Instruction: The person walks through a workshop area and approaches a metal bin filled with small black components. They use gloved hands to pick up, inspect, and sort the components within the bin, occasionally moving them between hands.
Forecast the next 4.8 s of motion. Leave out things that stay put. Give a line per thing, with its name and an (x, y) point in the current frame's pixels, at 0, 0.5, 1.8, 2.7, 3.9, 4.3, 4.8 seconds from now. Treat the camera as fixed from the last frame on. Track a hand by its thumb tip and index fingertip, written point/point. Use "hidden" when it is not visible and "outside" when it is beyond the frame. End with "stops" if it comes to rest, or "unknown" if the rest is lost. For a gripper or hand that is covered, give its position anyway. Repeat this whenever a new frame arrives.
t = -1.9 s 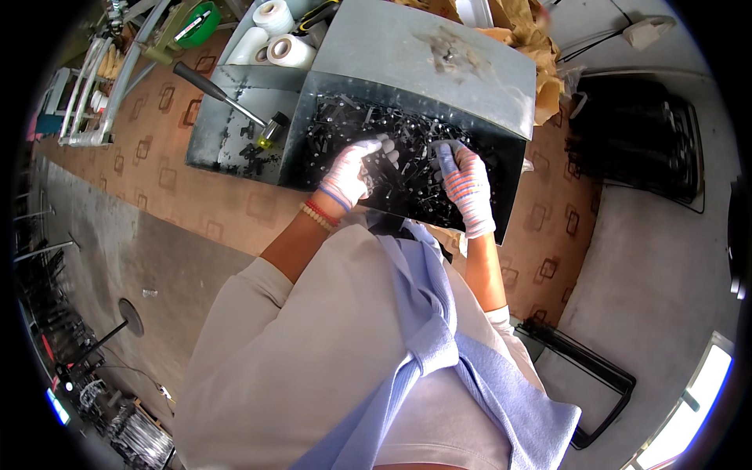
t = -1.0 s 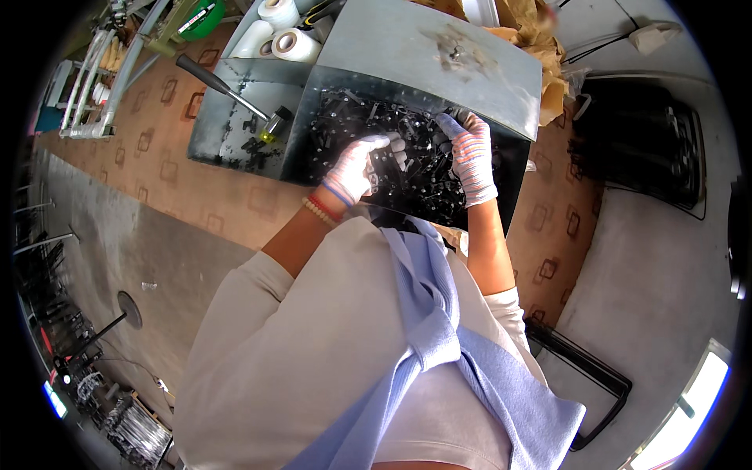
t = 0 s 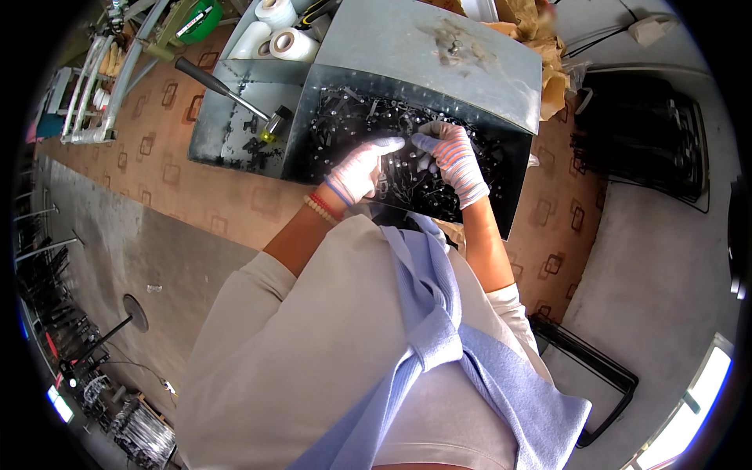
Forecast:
handful of small black components: (394, 166) (394, 175) (375, 155) (378, 149) (388, 172) (390, 168) (390, 159)
left hand: (400, 139)/(412, 145) (405, 144)/(417, 150) (356, 113)/(370, 112) (362, 117)/(373, 114) (395, 138)/(407, 142) (395, 135)/(408, 134) (391, 132)/(407, 130)
right hand: (412, 137)/(414, 137) (407, 141)/(407, 142) (402, 182)/(416, 169) (402, 181)/(415, 171) (439, 150)/(433, 152) (422, 161)/(429, 166) (410, 168)/(412, 162)

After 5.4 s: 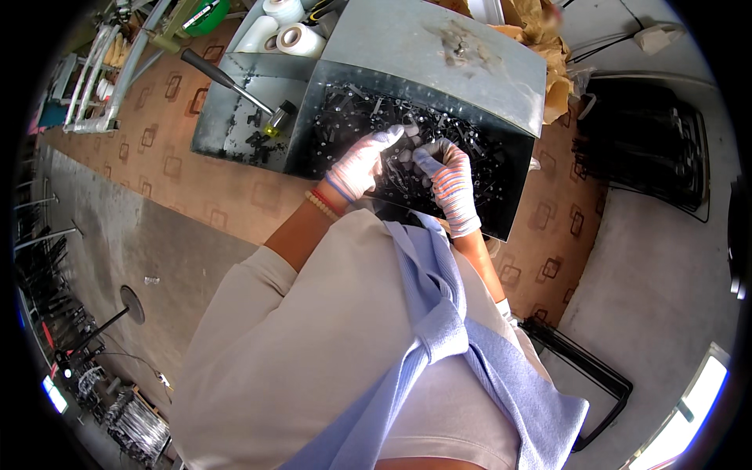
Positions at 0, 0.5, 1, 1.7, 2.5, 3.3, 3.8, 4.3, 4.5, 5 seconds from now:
left hand: (396, 128)/(415, 130) (400, 128)/(415, 133) (387, 126)/(402, 127) (386, 125)/(397, 129) (397, 131)/(415, 133) (389, 128)/(403, 132) (386, 131)/(399, 128) (390, 134)/(402, 132) stops
right hand: (416, 152)/(419, 156) (417, 158)/(413, 136) (455, 162)/(456, 144) (440, 145)/(437, 144) (430, 155)/(424, 136) (448, 155)/(446, 143) (423, 158)/(434, 151) (457, 143)/(457, 138) (435, 156)/(443, 144) (452, 145)/(456, 132)

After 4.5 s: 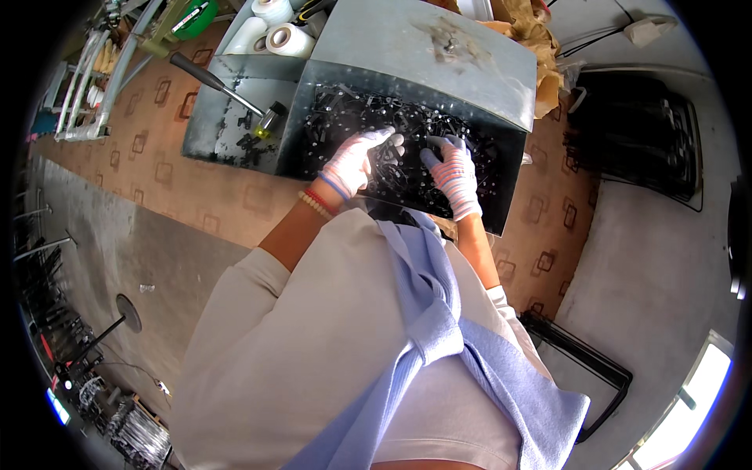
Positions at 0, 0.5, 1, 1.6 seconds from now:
right hand: (427, 153)/(434, 141) (443, 141)/(447, 128) (473, 132)/(462, 130) (433, 118)/(429, 119)

